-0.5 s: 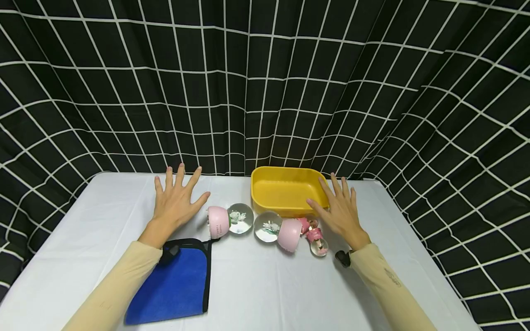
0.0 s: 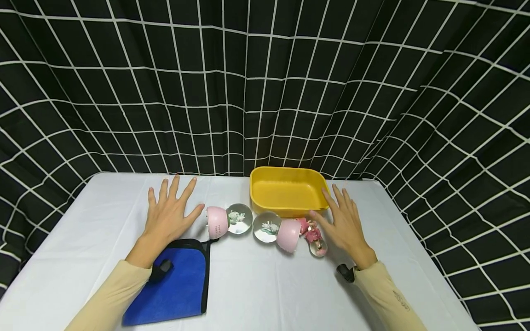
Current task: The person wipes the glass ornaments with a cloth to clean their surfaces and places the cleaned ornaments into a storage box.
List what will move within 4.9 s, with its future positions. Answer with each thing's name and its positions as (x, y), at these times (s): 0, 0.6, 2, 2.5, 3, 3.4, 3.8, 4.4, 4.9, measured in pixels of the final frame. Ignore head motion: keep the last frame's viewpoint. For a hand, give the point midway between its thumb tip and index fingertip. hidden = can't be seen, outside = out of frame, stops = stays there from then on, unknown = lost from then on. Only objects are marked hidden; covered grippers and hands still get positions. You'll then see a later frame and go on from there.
small snow globe with bright pink base: (316, 242) (316, 242) (316, 242) (319, 245) (321, 248) (326, 251) (326, 253) (320, 260) (317, 259)
left hand: (204, 192) (193, 205) (190, 251) (187, 257) (184, 256) (182, 258) (178, 261) (163, 260) (159, 270)

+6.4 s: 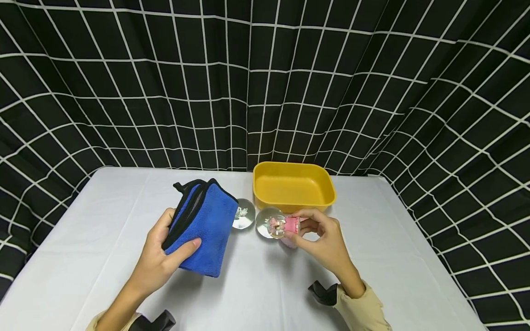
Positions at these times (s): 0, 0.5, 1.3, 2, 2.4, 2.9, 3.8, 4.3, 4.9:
blue cloth with black trim: (201, 226) (230, 233) (239, 238) (231, 245) (239, 241) (242, 243) (235, 247) stops
small snow globe with bright pink base: (283, 227) (266, 235) (267, 237) (260, 245) (263, 241) (260, 247) stops
left hand: (201, 231) (233, 237) (237, 237) (235, 230) (245, 245) (249, 246) (237, 244) (242, 243) (236, 241)
right hand: (296, 227) (278, 236) (277, 237) (272, 245) (275, 241) (271, 246) stops

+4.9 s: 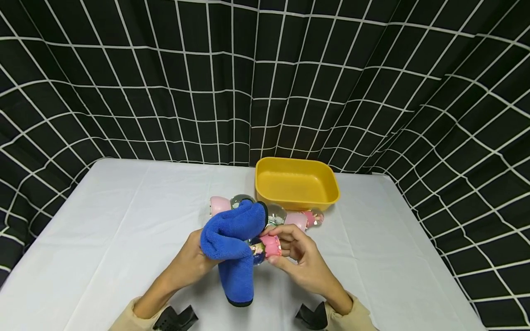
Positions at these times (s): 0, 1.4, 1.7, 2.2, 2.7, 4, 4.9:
left hand: (238, 239) (245, 241) (242, 243) (240, 241) (240, 248) (248, 241) (250, 242)

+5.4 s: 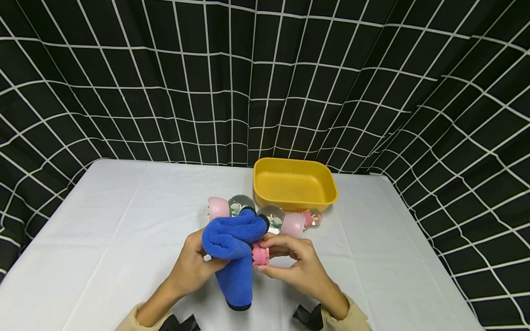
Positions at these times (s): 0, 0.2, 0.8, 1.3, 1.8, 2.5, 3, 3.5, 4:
right hand: (265, 258) (264, 259) (265, 260) (265, 263) (264, 268) (271, 261) (273, 246) (269, 248) (268, 251)

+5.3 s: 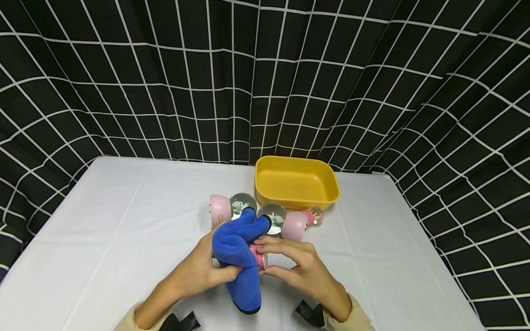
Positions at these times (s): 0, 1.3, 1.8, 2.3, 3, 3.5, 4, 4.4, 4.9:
small snow globe with bright pink base: (253, 256) (252, 261) (257, 255) (257, 252) (263, 245) (272, 241) (273, 243) (275, 244) (269, 244)
left hand: (250, 245) (246, 254) (251, 255) (253, 247) (252, 242) (258, 247) (260, 249) (256, 244) (248, 240)
right hand: (264, 263) (267, 270) (271, 261) (272, 256) (276, 245) (283, 241) (271, 240) stops

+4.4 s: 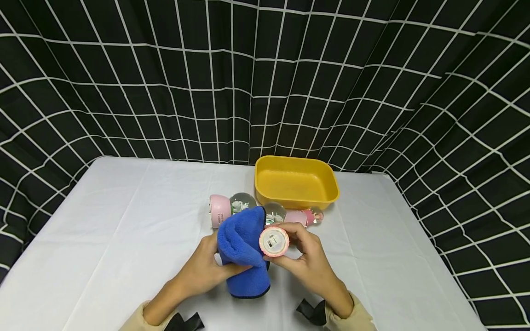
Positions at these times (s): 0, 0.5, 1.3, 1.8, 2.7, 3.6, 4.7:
blue cloth with black trim: (243, 251) (236, 245) (235, 249) (236, 251) (230, 239) (234, 256) (233, 258)
small snow globe with bright pink base: (274, 243) (268, 243) (266, 251) (266, 249) (263, 249) (258, 260) (261, 261)
left hand: (256, 244) (247, 239) (246, 239) (249, 241) (236, 229) (249, 244) (248, 244)
right hand: (274, 245) (271, 243) (265, 252) (267, 252) (269, 249) (260, 262) (263, 264)

